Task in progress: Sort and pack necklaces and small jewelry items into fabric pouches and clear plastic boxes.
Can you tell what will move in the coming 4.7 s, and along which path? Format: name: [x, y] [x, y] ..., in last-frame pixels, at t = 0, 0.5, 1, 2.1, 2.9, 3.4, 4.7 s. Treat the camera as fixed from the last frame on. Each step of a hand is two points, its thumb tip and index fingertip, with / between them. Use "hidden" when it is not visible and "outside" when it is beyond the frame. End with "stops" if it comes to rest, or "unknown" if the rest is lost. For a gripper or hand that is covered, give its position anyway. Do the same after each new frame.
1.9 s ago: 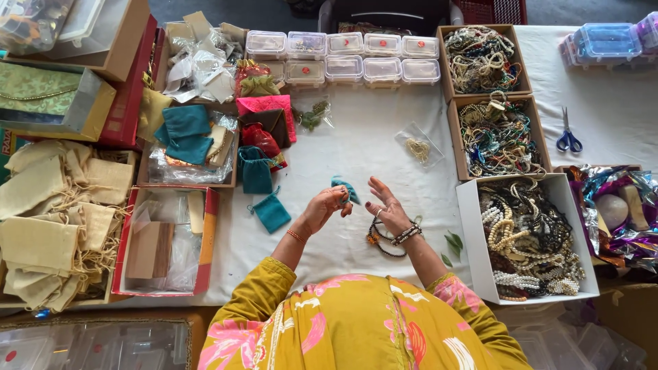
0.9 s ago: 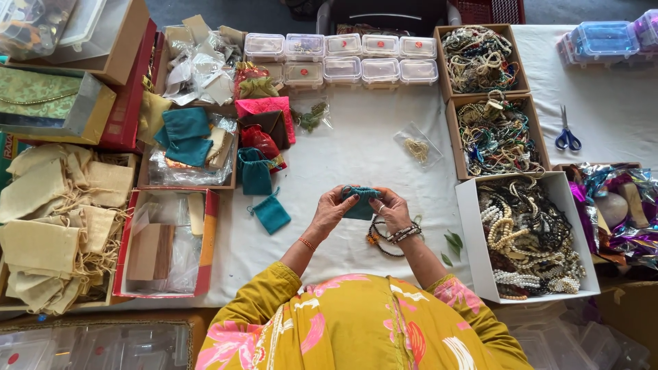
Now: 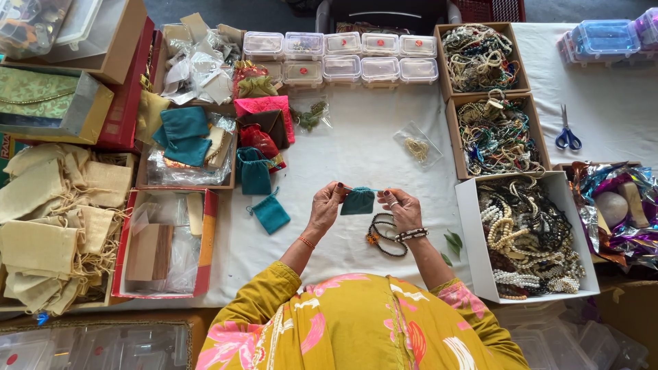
teal drawstring pouch: [358, 201] [359, 213] [360, 214] [253, 146] stops
dark bead necklace with orange tassel: [387, 235] [387, 235] [387, 235] [387, 235] [387, 235] [398, 224] [348, 216]
left hand: [342, 185]/[351, 193] [351, 191]/[358, 196] [359, 208]/[358, 206] [268, 160]/[256, 140] [331, 234]/[334, 215] [334, 236]/[336, 219] [331, 186]/[332, 174]
right hand: [386, 192]/[381, 191] [362, 209]/[364, 198] [365, 203]/[367, 197] [366, 221]/[366, 219] [368, 245]/[367, 235] [416, 219]/[419, 211] [362, 251]/[359, 243]

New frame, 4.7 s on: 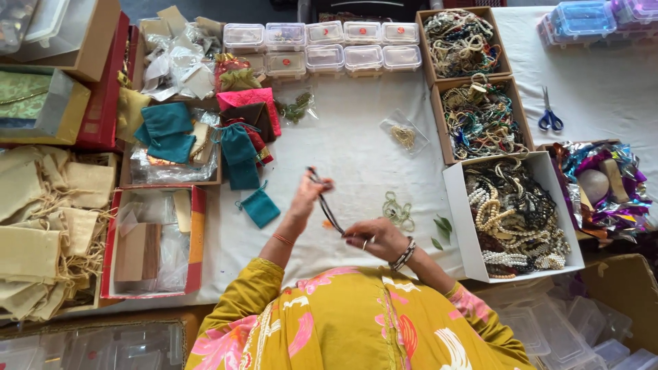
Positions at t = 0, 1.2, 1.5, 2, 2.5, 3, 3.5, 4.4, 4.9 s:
dark bead necklace with orange tassel: [328, 209] [352, 204] [320, 194] [348, 209] [354, 213] [355, 212] [349, 215] [330, 230] [340, 228]
left hand: [317, 179]/[317, 168] [343, 194]/[354, 204] [310, 180]/[318, 166] [351, 216]/[355, 215] [356, 228]/[353, 222] [349, 221]/[351, 214] [348, 211]/[346, 216] [340, 214]/[336, 219] [278, 198]/[279, 196]
right hand: [350, 243]/[347, 236] [367, 187]/[365, 193] [351, 213]/[350, 216] [366, 207]/[357, 197] [359, 220]/[347, 200] [355, 221]/[349, 212] [359, 211]/[356, 207] [352, 215]/[345, 214] [360, 215]/[355, 217]

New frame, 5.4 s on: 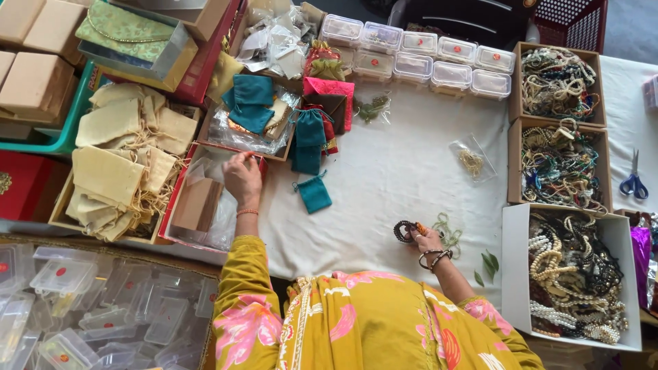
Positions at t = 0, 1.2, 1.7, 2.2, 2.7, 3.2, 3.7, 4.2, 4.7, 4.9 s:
left hand: [251, 158]/[250, 153] [232, 198]/[224, 196] [230, 179]/[228, 178] [269, 146]/[269, 142] [222, 170]/[219, 167] [231, 182]/[225, 177] [233, 181]/[231, 174] [224, 175]/[226, 171] [230, 174]/[225, 171] [231, 176]/[229, 173]

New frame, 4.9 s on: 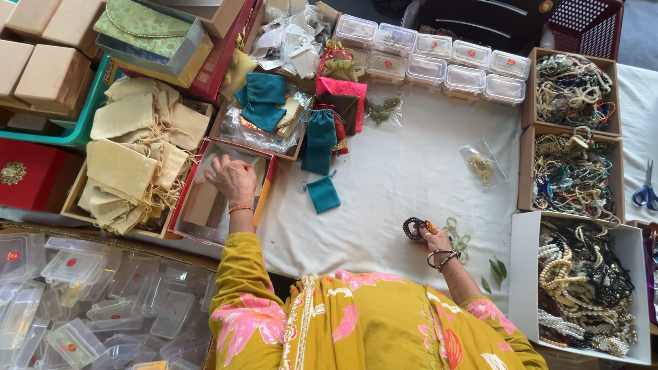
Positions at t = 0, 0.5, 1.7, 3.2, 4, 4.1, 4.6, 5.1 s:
small clear plastic bag: hidden hidden hidden hidden hidden [245, 207] [360, 210] [384, 211]
small clear plastic packet: [245, 164] [285, 142] [236, 165] hidden hidden hidden hidden hidden
left hand: [245, 169]/[243, 166] [272, 153]/[271, 151] [244, 170]/[243, 165] [237, 200]/[241, 198] [244, 202]/[242, 202] [255, 203]/[253, 204] [362, 196]/[363, 198] [367, 202]/[372, 194]

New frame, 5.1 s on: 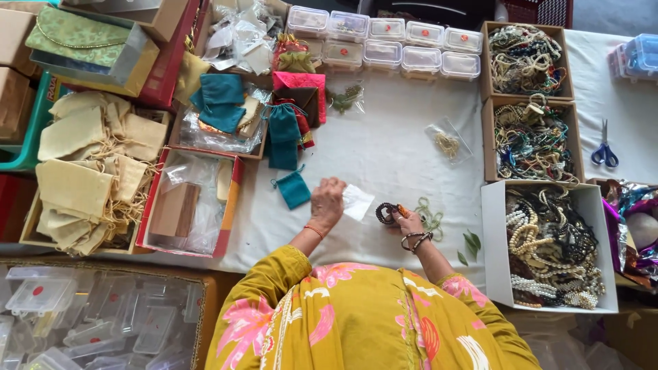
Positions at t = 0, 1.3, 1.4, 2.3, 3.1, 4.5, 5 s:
small clear plastic bag: [357, 201] [355, 216] [356, 218] [379, 214] [369, 213] [377, 209] [378, 209]
left hand: [339, 194]/[343, 186] [352, 201]/[354, 200] [352, 204]/[352, 202] [379, 199]/[376, 201] [372, 202]/[369, 205] [375, 202]/[378, 200] [372, 201]/[378, 198]
right hand: [393, 210]/[388, 211] [392, 211]/[387, 212] [392, 211]/[386, 212] [396, 203]/[389, 205] [395, 204]/[391, 202] [382, 206]/[381, 202] [381, 204]/[378, 203]

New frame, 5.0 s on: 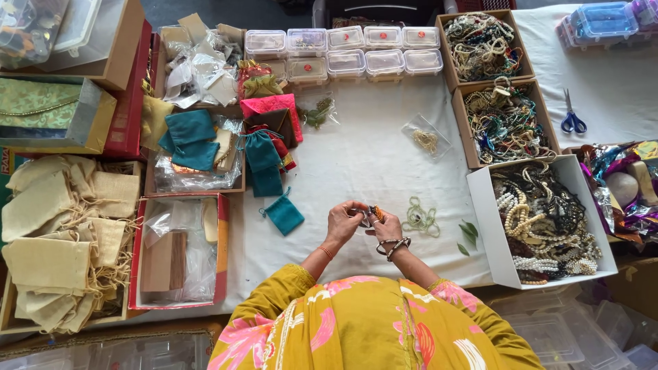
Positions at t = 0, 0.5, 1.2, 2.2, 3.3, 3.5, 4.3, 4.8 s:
left hand: [360, 213]/[365, 209] [363, 209]/[356, 208] [361, 209]/[359, 203] [363, 217]/[364, 208] [373, 221]/[370, 211] [361, 214]/[358, 209] [351, 210]/[356, 196] [350, 211]/[356, 198]

